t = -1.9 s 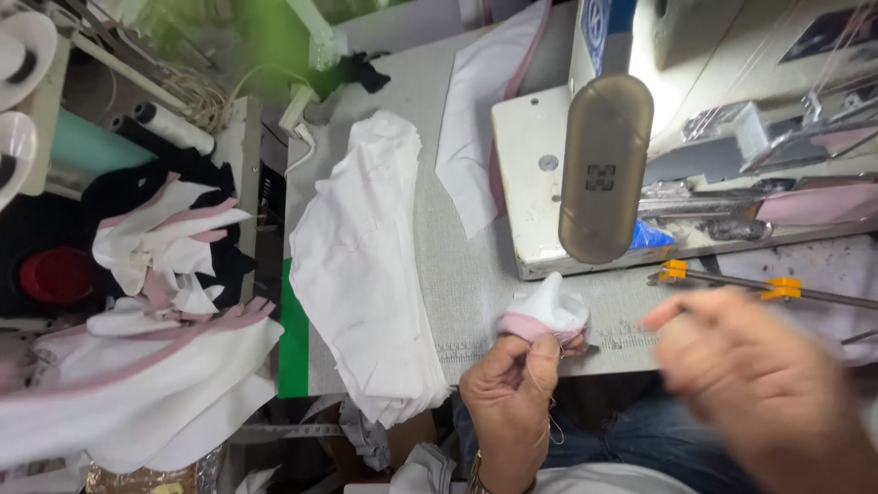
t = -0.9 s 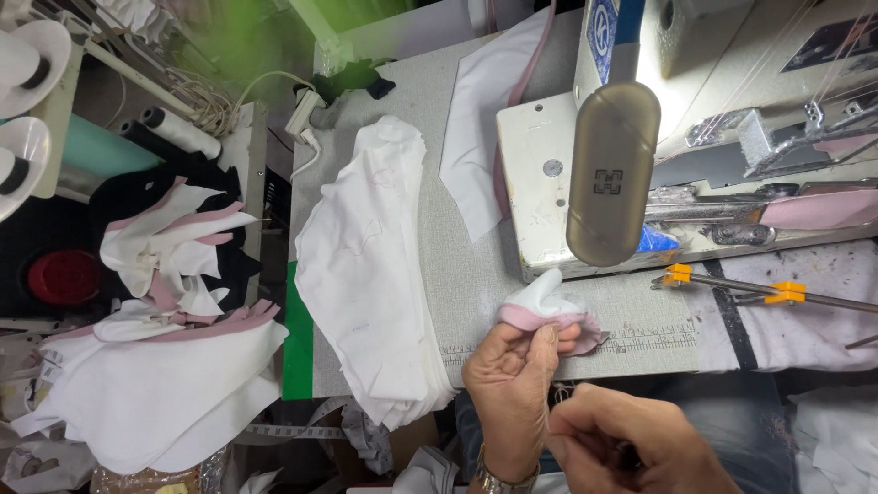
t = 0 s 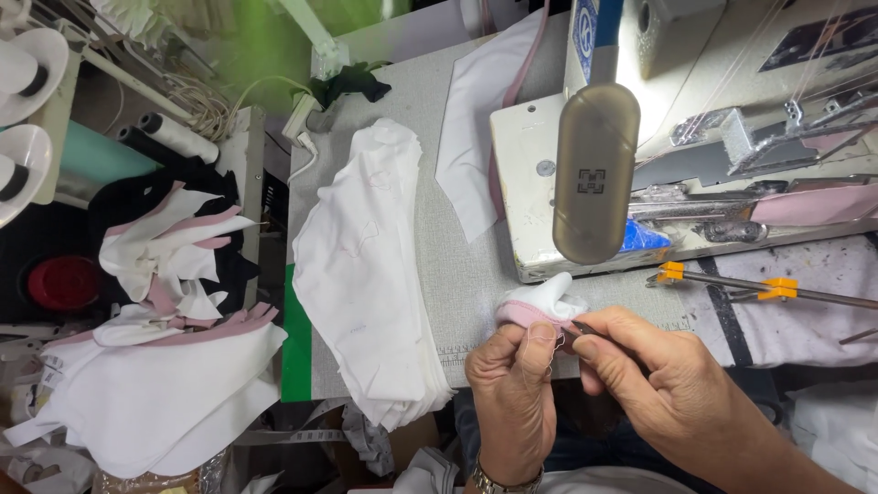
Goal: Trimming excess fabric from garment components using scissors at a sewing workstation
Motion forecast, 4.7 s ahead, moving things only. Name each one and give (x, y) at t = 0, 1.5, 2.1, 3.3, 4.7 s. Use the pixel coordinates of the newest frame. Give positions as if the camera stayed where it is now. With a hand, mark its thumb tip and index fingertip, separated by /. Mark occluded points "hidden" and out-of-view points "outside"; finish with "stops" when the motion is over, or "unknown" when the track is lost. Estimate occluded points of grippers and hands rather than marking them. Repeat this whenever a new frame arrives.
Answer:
small white fabric piece with pink trim: (539, 307) (544, 320) (525, 338) (539, 309) (518, 345)
black thread snips: (598, 338) (686, 321) (657, 396) (600, 352) (629, 371)
left hand: (549, 326)/(556, 354) (574, 343)/(577, 339) (566, 347)/(553, 341) (534, 331)/(544, 374) (562, 379)/(550, 347)
right hand: (582, 347)/(557, 342) (654, 335)/(635, 336) (586, 392)/(586, 404) (586, 360)/(558, 347) (561, 379)/(570, 386)

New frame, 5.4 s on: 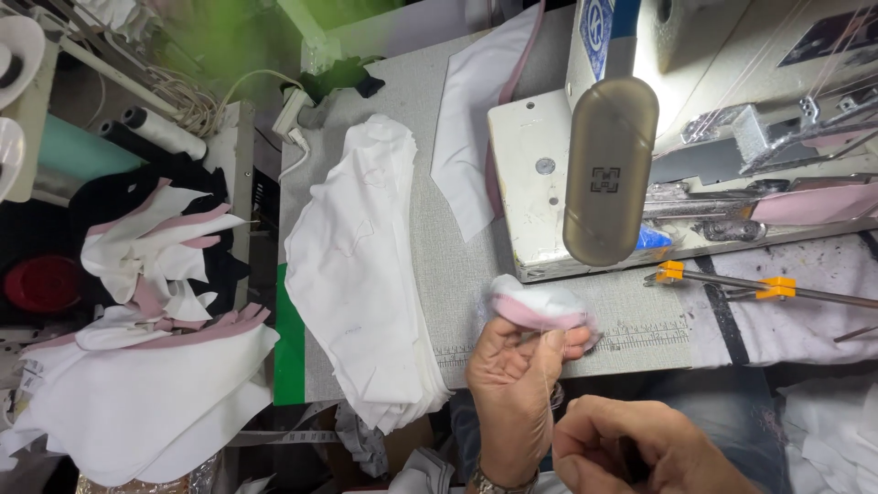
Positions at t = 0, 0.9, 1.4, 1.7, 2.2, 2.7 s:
small white fabric piece with pink trim: (539, 305) (538, 297) (549, 297) (540, 300) (553, 313) (533, 325)
black thread snips: (632, 458) (613, 340) (620, 341) (618, 344) (638, 352) (659, 360)
left hand: (563, 330)/(553, 317) (552, 330)/(557, 299) (562, 335)/(577, 302) (577, 344)/(575, 324) (554, 336)/(569, 322) (565, 347)/(572, 352)
right hand: (557, 465)/(578, 478) (595, 351)/(570, 351) (594, 347)/(582, 368) (592, 349)/(580, 372) (638, 367)/(611, 361) (592, 354)/(589, 367)

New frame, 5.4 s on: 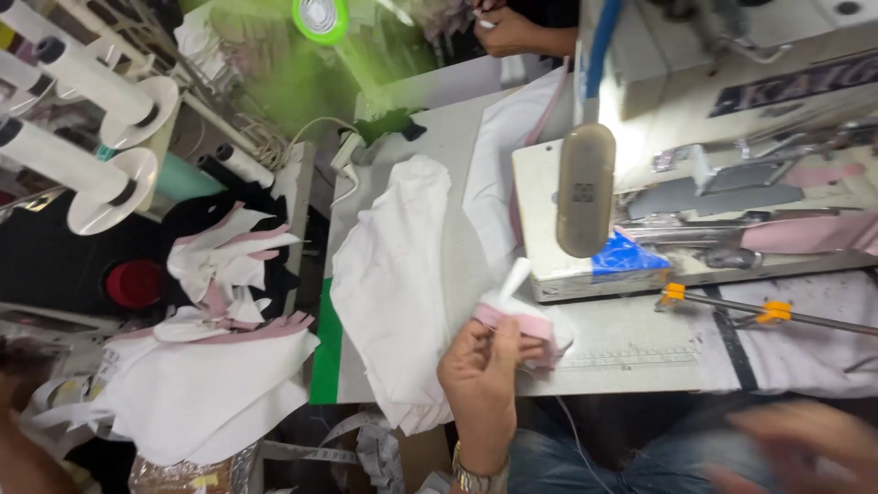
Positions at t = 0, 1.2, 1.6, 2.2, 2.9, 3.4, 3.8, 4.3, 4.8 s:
small white fabric piece with pink trim: (514, 314) (623, 416) (606, 450) (576, 429) (593, 474) (557, 440) (575, 443) (577, 433) (561, 428)
black thread snips: hidden (706, 408) (680, 411) (644, 416) (772, 387) (653, 441) (700, 391) (700, 408) (701, 424)
left hand: (512, 324)/(521, 330) (623, 423)/(630, 401) (603, 439)/(594, 421) (587, 413)/(596, 402) outside/(595, 483) (577, 441)/(577, 433) (596, 463)/(596, 455) (559, 428)/(570, 433) (549, 406)/(564, 421)
right hand: (649, 431)/(687, 387) (677, 421)/(646, 428) (671, 446)/(644, 449) (621, 442)/(598, 414) (681, 433)/(661, 428) (591, 431)/(585, 423) (612, 425)/(613, 427) (633, 407)/(619, 412) (688, 403)/(649, 392)

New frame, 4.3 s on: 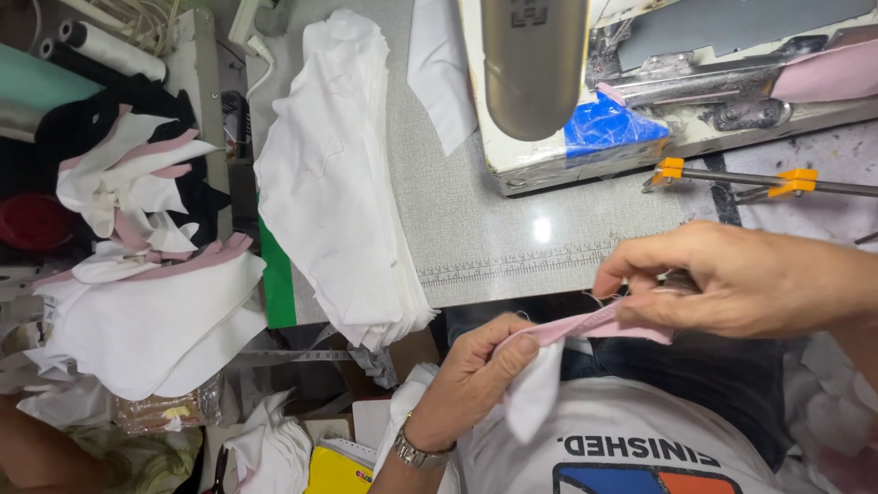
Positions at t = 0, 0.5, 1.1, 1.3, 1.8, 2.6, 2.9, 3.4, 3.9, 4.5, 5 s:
small white fabric piece with pink trim: (556, 346) (538, 340) (556, 322) (558, 322) (555, 344) (563, 363) (541, 349) (547, 346) (557, 350) (561, 346) (551, 338)
black thread snips: (698, 306) (696, 322) (604, 348) (605, 340) (598, 370) (601, 395) (611, 376) (593, 373) (600, 379) (623, 371) (598, 364)
left hand: (535, 344)/(548, 346) (523, 319)/(542, 332) (536, 317)/(545, 328) (539, 319)/(551, 329) (565, 375)/(534, 386) (570, 415)/(579, 407) (527, 372)/(540, 380) (552, 370)/(549, 368) (564, 381)/(546, 395) (549, 384)/(552, 391) (541, 357)/(548, 362)
right hand: (620, 313)/(603, 317) (684, 302)/(638, 291) (590, 349)/(613, 374) (591, 346)/(615, 368) (588, 375)/(610, 395) (594, 397)/(613, 418) (610, 385)/(598, 397) (594, 381)/(601, 390) (597, 389)/(604, 398) (609, 374)/(631, 399) (589, 374)/(596, 389)

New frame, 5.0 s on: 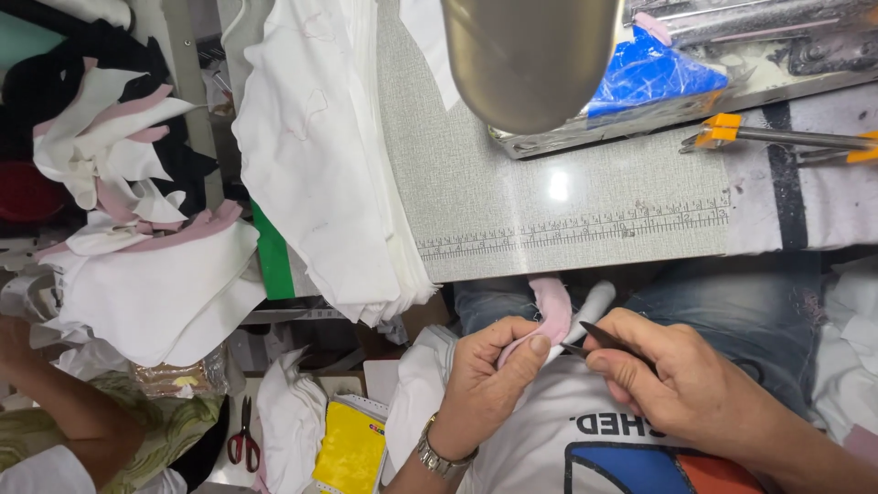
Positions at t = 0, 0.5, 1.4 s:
small white fabric piece with pink trim: (556, 321) (562, 333) (550, 341)
black thread snips: (608, 347) (609, 357) (628, 341)
left hand: (543, 342)/(551, 346) (565, 364)/(551, 368) (546, 369)/(539, 375)
right hand: (596, 358)/(604, 373) (595, 366)/(622, 382) (628, 355)/(625, 379)

